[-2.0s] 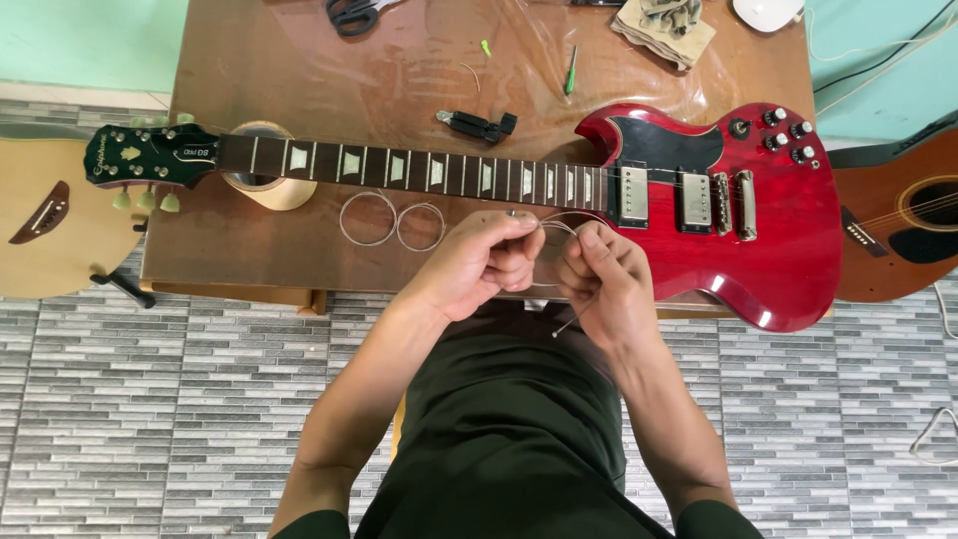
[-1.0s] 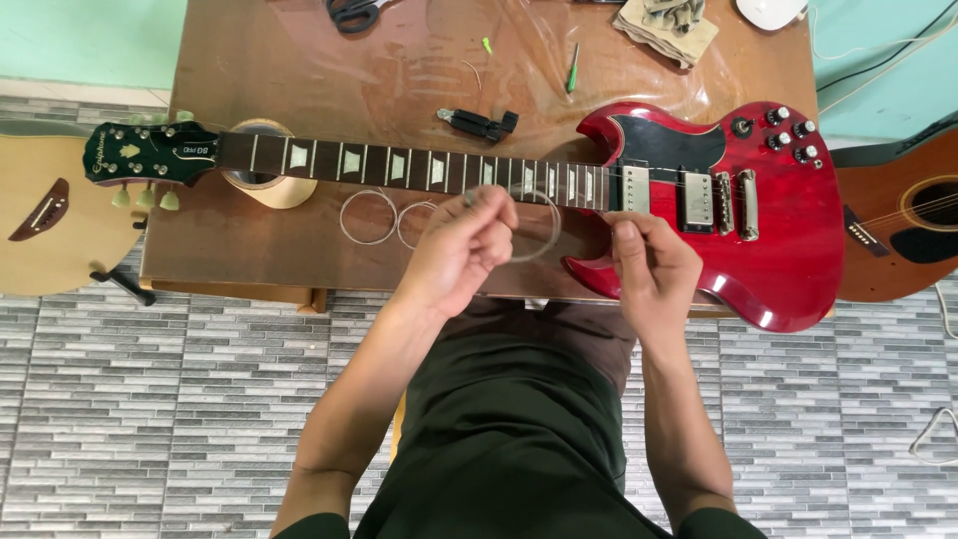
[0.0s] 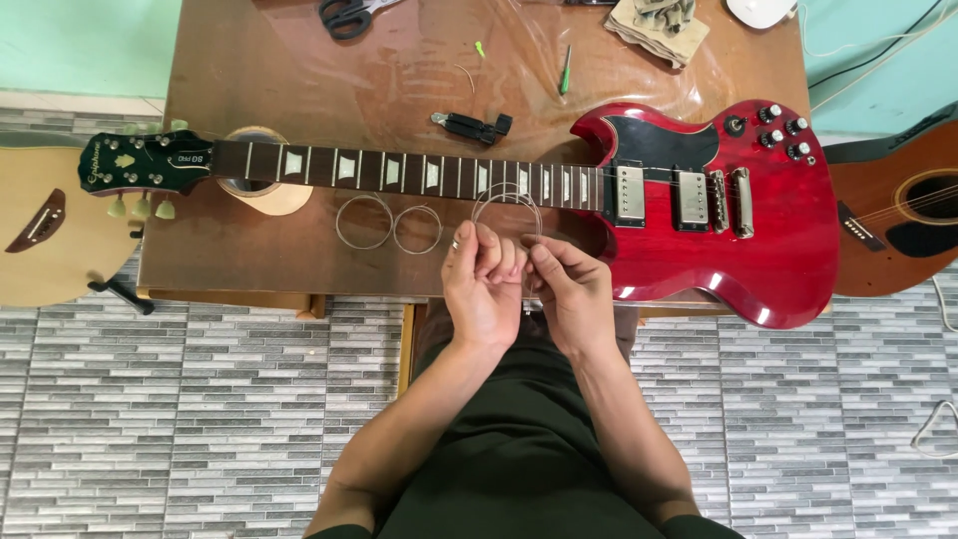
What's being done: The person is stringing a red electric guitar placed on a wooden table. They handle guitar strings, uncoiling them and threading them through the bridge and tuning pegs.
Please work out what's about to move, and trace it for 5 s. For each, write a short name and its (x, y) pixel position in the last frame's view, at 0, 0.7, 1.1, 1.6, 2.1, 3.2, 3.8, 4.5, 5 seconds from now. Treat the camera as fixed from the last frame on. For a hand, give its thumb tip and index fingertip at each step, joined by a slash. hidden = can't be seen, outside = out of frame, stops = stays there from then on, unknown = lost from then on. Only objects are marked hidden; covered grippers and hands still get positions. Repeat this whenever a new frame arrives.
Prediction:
thick metal guitar string: (506, 225) (548, 255) (536, 259) (536, 256) (517, 236) (512, 241) (525, 258) (520, 246) (539, 277)
left hand: (466, 224)/(490, 244) (521, 226)/(542, 267) (511, 231)/(521, 261) (512, 229)/(520, 261) (485, 214)/(501, 243) (474, 216)/(493, 242) (492, 227)/(505, 252) (479, 231)/(501, 256) (529, 255)/(537, 263)
right hand: (535, 248)/(528, 239) (569, 246)/(564, 249) (579, 241)/(573, 235) (564, 255)/(551, 249) (562, 266)/(549, 250) (546, 276)/(552, 257) (531, 269)/(538, 260) (549, 276)/(551, 262) (552, 262)/(549, 250)

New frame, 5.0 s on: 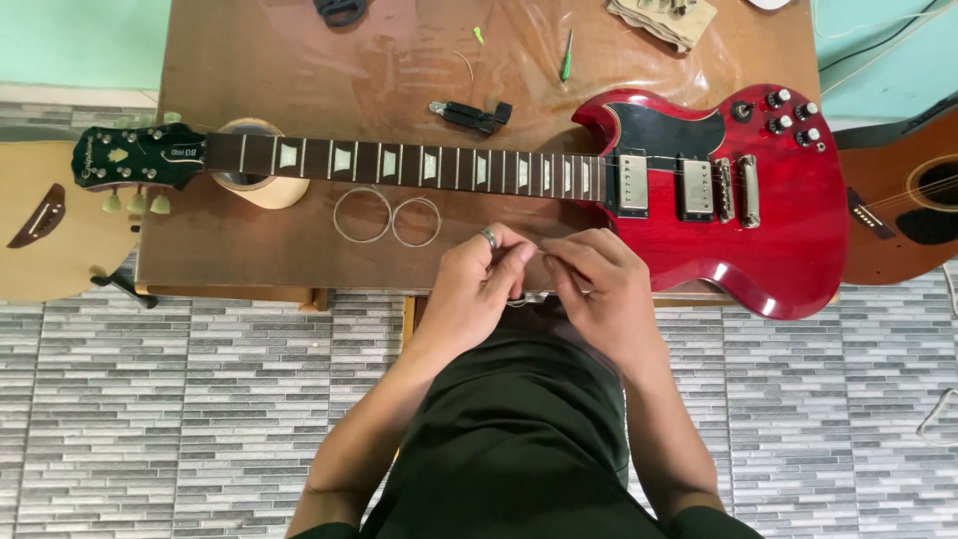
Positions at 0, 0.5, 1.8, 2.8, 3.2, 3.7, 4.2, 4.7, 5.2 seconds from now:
thick metal guitar string: (536, 269) (544, 262) (542, 272) (547, 280) (537, 270) (522, 294) (529, 310) (525, 312) (522, 300)
left hand: (525, 247)/(534, 255) (511, 240)/(532, 250) (516, 249)/(505, 217) (553, 285)/(553, 243) (512, 241)/(519, 235) (521, 276)/(527, 270) (509, 296)/(530, 290) (512, 322)/(518, 305) (487, 300)/(491, 302)
right hand: (549, 254)/(545, 242) (530, 280)/(587, 222) (576, 250)/(559, 253) (572, 257)/(565, 252) (562, 268)/(556, 260) (548, 284)/(542, 278) (558, 292)/(560, 312) (544, 296)/(540, 313) (549, 299)/(551, 311)

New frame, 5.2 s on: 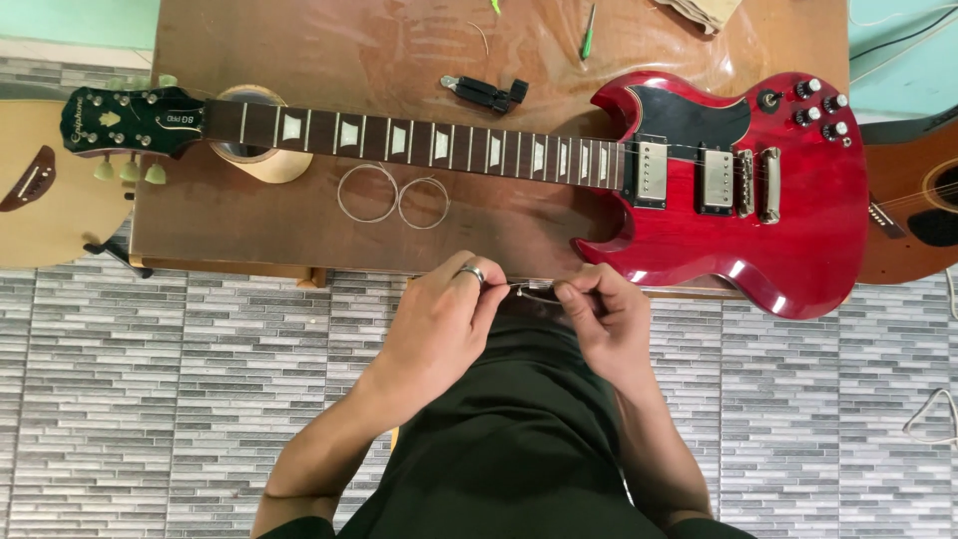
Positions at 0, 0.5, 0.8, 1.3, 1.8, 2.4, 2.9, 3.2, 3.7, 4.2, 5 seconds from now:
thick metal guitar string: (536, 289) (548, 296) (545, 298) (541, 301) (541, 295) (539, 302) (540, 303) (543, 289) (542, 292) (526, 292) (528, 310)
left hand: (500, 287)/(504, 290) (534, 308)/(533, 300) (528, 301)/(530, 303) (523, 307)/(523, 306) (524, 297)/(524, 295) (537, 315)/(535, 306) (539, 321)/(524, 310) (525, 275)/(532, 266) (517, 292)/(525, 286) (505, 297)/(513, 293) (523, 313)/(532, 322)
right hand: (563, 289)/(565, 301) (577, 294)/(570, 302) (570, 304)/(568, 306) (566, 299)/(562, 301) (558, 297)/(549, 300) (558, 301)/(549, 295) (558, 303)/(551, 296) (557, 293)/(552, 289) (567, 281)/(561, 276) (536, 299)/(541, 298) (524, 304)/(525, 303)

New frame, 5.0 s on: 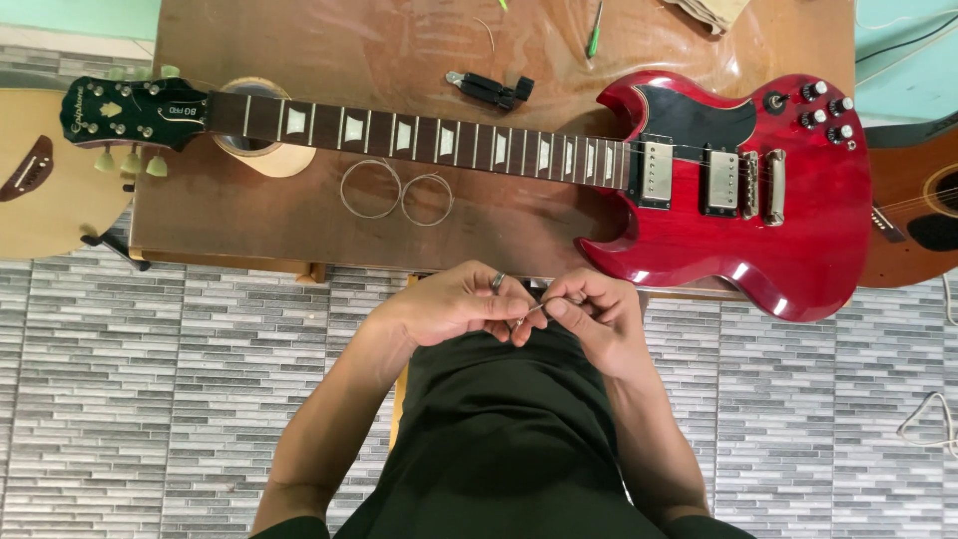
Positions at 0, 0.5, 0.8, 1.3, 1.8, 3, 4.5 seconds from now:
thick metal guitar string: (534, 308) (498, 290) (481, 220) (464, 199) stops
left hand: (528, 311)/(537, 320) (491, 267)/(493, 261) (449, 247)/(442, 237) (436, 252)/(434, 252) (433, 254)/(432, 256) (445, 255)/(443, 251) (303, 186)/(317, 176)
right hand: (530, 303)/(531, 302) (514, 267)/(511, 266) (505, 210)/(504, 214) (714, 210)/(722, 192) (690, 158)/(695, 155) (774, 171)/(779, 181) (427, 184)/(418, 182)

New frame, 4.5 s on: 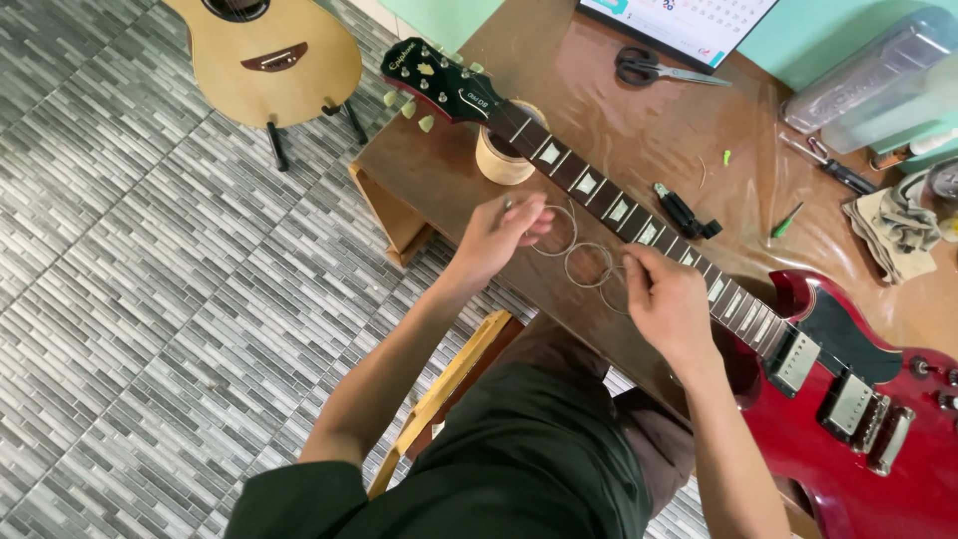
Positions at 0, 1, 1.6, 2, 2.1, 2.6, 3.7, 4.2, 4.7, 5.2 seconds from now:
thin metal guitar string: (629, 240) (593, 165) (603, 154) (610, 139) (594, 139) (536, 131) (617, 402) (754, 443) (761, 438) (722, 430)
left hand: (538, 202)/(541, 200) (404, 35)/(430, 34) (415, 28)/(419, 44) (435, 49)/(439, 56) (436, 51)/(441, 57) (441, 44)/(438, 53) (631, 442)/(599, 442) (728, 527)/(715, 510) (760, 441)/(766, 436) (731, 426)/(733, 419)
right hand: (633, 259)/(624, 253) (603, 162)/(597, 173) (614, 150)/(609, 164) (614, 138)/(607, 141) (594, 136)/(587, 135) (545, 134)/(532, 133) (644, 442)/(578, 402) (782, 441)/(741, 428) (740, 430)/(720, 421) (753, 446)/(779, 426)

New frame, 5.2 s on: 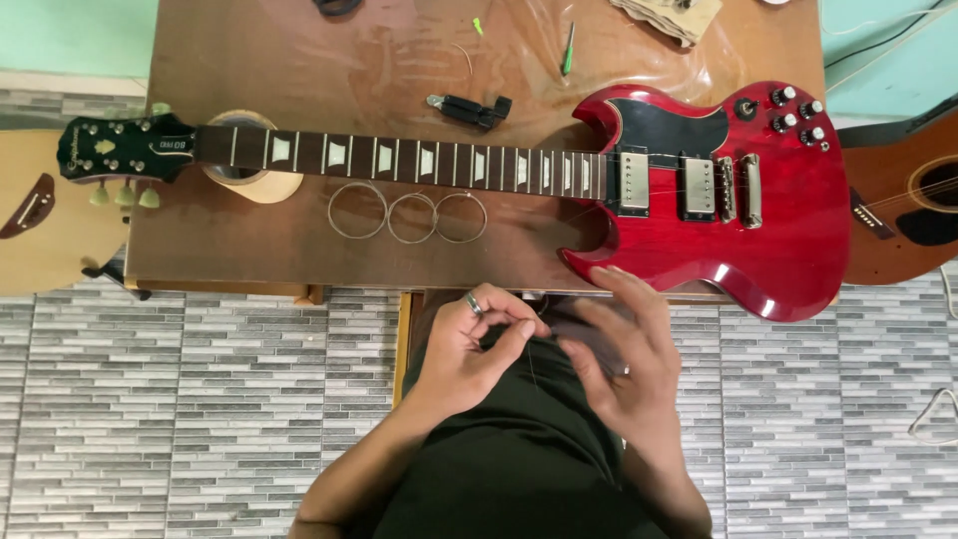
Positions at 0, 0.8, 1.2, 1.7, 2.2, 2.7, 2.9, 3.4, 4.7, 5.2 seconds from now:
thin metal guitar string: (531, 337) (541, 335) (539, 336) (549, 340) (547, 345) (554, 344) (551, 341) (553, 341) (548, 347) (552, 354)
left hand: (536, 328)/(536, 321) (530, 332)/(533, 335) (531, 325)/(536, 329) (536, 347)/(543, 354) (541, 354)/(548, 352) (551, 353)/(548, 344) (547, 340)/(545, 343) (544, 345)/(549, 340) (538, 353)/(537, 351) (538, 355)/(533, 360)
right hand: (554, 339)/(564, 307) (549, 346)/(545, 346) (548, 347)/(550, 355) (564, 333)/(558, 333) (554, 346)/(543, 341) (569, 331)/(557, 353) (564, 326)/(553, 355) (575, 332)/(557, 347) (567, 349)/(562, 355) (571, 353)/(570, 361)

